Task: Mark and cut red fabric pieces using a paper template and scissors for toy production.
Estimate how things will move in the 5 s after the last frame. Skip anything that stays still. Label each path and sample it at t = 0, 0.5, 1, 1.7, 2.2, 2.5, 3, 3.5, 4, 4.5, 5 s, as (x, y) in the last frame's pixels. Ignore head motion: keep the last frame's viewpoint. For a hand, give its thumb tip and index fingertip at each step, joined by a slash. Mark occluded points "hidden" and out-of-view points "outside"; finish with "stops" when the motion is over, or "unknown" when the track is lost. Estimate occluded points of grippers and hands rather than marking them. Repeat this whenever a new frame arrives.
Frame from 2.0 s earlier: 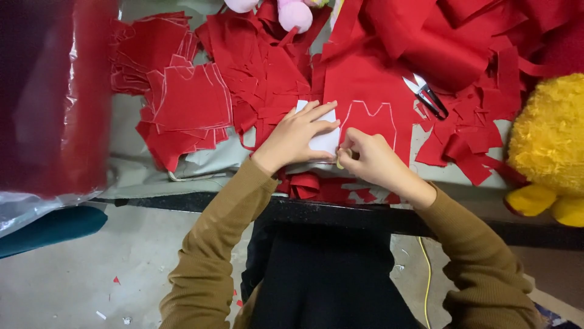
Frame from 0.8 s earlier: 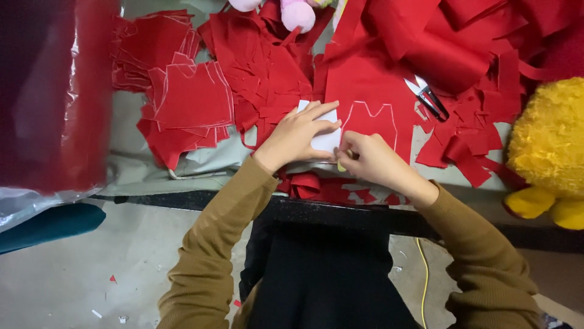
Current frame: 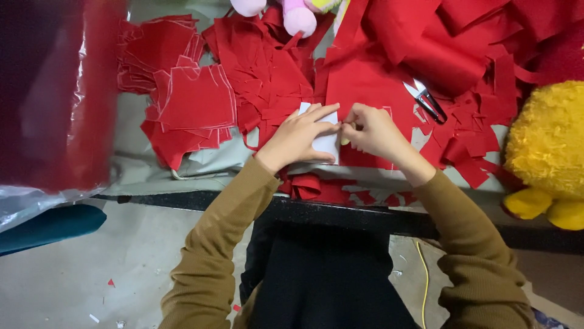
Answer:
white paper template: (323, 137) (323, 133) (291, 100) stops
yellow tailor's chalk: (344, 140) (477, 93) (485, 107) stops
black-handled thread snips: (425, 101) (425, 101) (431, 100) (436, 101) (427, 111) (432, 96) (474, 109) (428, 102) (397, 110) stops
large red fabric sheet with chalk outline: (367, 93) (367, 93) (367, 93) (377, 96) (374, 92) (375, 89) (391, 80) (369, 54) (360, 54) (361, 56) (362, 60)
left hand: (334, 165)/(338, 132) (332, 157)/(339, 123) (316, 105)/(316, 82) (359, 154)/(352, 148) (362, 136)/(352, 128) (369, 172)/(362, 156) (428, 116)/(419, 110) (389, 83)/(361, 57) (383, 92)/(358, 78) (384, 95)/(361, 81) (388, 98)/(366, 83)
right hand: (346, 127)/(348, 126) (494, 84)/(488, 77) (424, 110)/(445, 100) (431, 115)/(436, 108) (396, 123)/(417, 110) (415, 102)/(412, 108) (443, 110)/(431, 112) (422, 104)/(407, 105) (396, 111)/(383, 119) (398, 111)/(385, 123) (398, 112)/(389, 123)

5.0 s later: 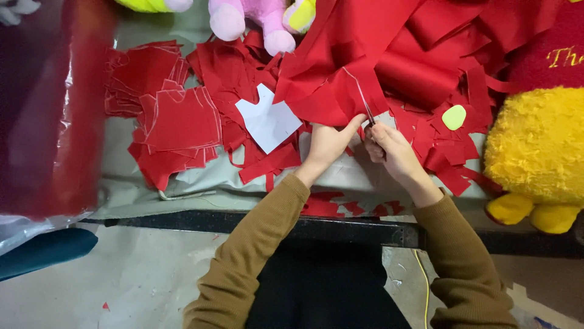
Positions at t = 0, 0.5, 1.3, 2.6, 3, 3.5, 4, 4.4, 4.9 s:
left hand: (363, 113)/(342, 99) (365, 117)/(346, 103) (367, 119)/(345, 102) (372, 131)/(353, 109) (372, 130)/(354, 107) (375, 131)/(357, 108) (377, 133)/(362, 115) (380, 134)/(360, 113) (387, 135)/(362, 114)
right hand: (375, 126)/(368, 136) (376, 126)/(373, 139) (374, 124)/(374, 140) (379, 122)/(377, 140) (380, 123)/(372, 140) (379, 123)/(382, 141) (382, 126)/(376, 125) (383, 128)/(377, 119) (384, 123)/(378, 145)

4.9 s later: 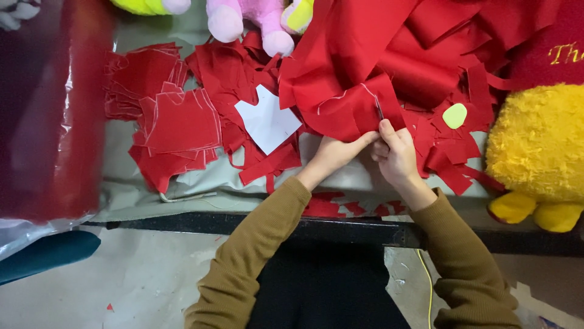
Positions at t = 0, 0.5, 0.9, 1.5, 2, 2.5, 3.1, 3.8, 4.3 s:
black-handled thread snips: (381, 116) (383, 115) (386, 112) (372, 124) (373, 122) (388, 120) stops
large red fabric sheet with chalk outline: (345, 82) (347, 84) (348, 85) (331, 74) (337, 76) (349, 84) stops
left hand: (387, 134)/(361, 113) (390, 136)/(364, 113) (387, 140)/(364, 114) (350, 105)/(322, 100) (363, 112)/(335, 102) (379, 130)/(358, 114) stops
right hand: (384, 121)/(378, 144) (384, 121)/(388, 146) (389, 118)/(392, 130) (374, 125)/(370, 136) (378, 124)/(368, 134) (389, 120)/(384, 137) (386, 122)/(379, 138) stops

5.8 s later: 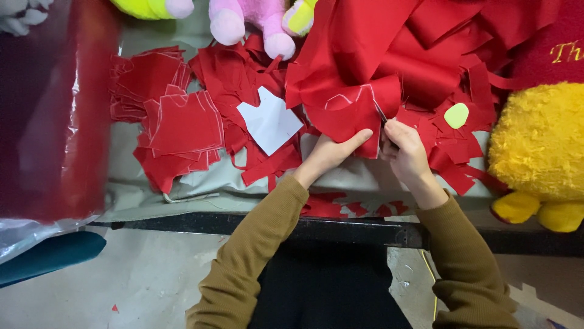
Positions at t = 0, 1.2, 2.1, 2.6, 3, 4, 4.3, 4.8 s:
large red fabric sheet with chalk outline: (348, 86) (350, 88) (353, 90) (354, 90) (353, 91) (357, 94) (360, 94) (350, 92)
left hand: (375, 133)/(357, 114) (379, 139)/(363, 117) (385, 143)/(367, 118) (391, 146)/(367, 122) (390, 147)/(368, 121) (389, 153)/(364, 133) (386, 147)/(363, 127) (375, 134)/(362, 117)
right hand: (387, 127)/(383, 139) (388, 123)/(386, 141) (385, 110)/(382, 130) (388, 118)/(384, 133) (389, 120)/(384, 134) (395, 117)/(393, 139) (400, 118)/(390, 138) (392, 119)/(380, 140)

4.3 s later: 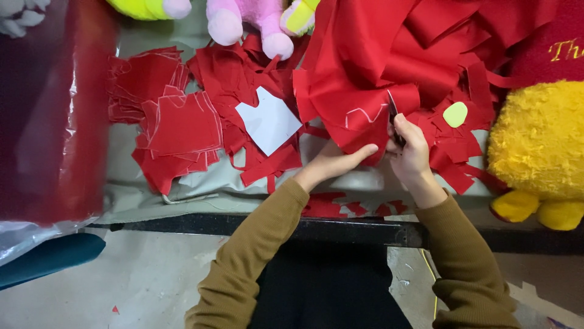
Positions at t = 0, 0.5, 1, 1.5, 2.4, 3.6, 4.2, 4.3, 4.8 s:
black-handled thread snips: (394, 114) (385, 118) (372, 133) (370, 139) (375, 128) stops
large red fabric sheet with chalk outline: (359, 92) (349, 91) (336, 84) (339, 84) (350, 87) stops
left hand: (385, 145)/(362, 126) (374, 133)/(362, 116) (352, 119)/(331, 114) (357, 119)/(339, 112) (367, 123)/(352, 118) (364, 125)/(345, 116) (352, 137)/(337, 112) (351, 137)/(335, 112) (359, 128)/(345, 107)
right hand: (399, 116)/(390, 137) (391, 117)/(380, 138) (379, 123)/(361, 144) (374, 128)/(357, 141) (381, 125)/(364, 138) (385, 126)/(372, 144) (387, 129)/(379, 150) stops

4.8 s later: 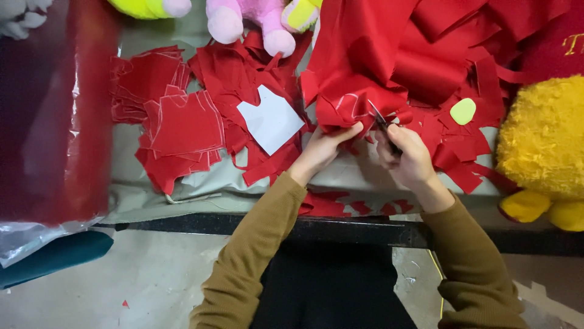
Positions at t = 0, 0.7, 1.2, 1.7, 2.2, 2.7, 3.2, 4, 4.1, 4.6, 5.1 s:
black-handled thread snips: (382, 123) (385, 127) (384, 128) (385, 128) (385, 127) (385, 126) (385, 128) (380, 138) (379, 136) (382, 135) (385, 132)
large red fabric sheet with chalk outline: (358, 83) (361, 84) (363, 86) (364, 86) (365, 85) (364, 85) (364, 85) (354, 89) (352, 89) (343, 87) (340, 85)
left hand: (363, 126)/(349, 104) (362, 131)/(353, 106) (365, 132)/(361, 114) (361, 131)/(357, 121) (365, 131)/(357, 113) (363, 133)/(354, 114) (364, 136)/(356, 113) (339, 125)/(336, 104) (344, 127)/(332, 102) (322, 119)/(321, 118) (331, 130)/(318, 107)
right hand: (391, 127)/(385, 148) (394, 130)/(395, 152) (395, 131)/(394, 154) (395, 131)/(392, 154) (395, 133)/(397, 155) (395, 131)/(394, 152) (393, 133)/(399, 155) (386, 139)/(397, 161) (386, 137)/(397, 159) (389, 136)/(396, 157) (391, 132)/(398, 152)

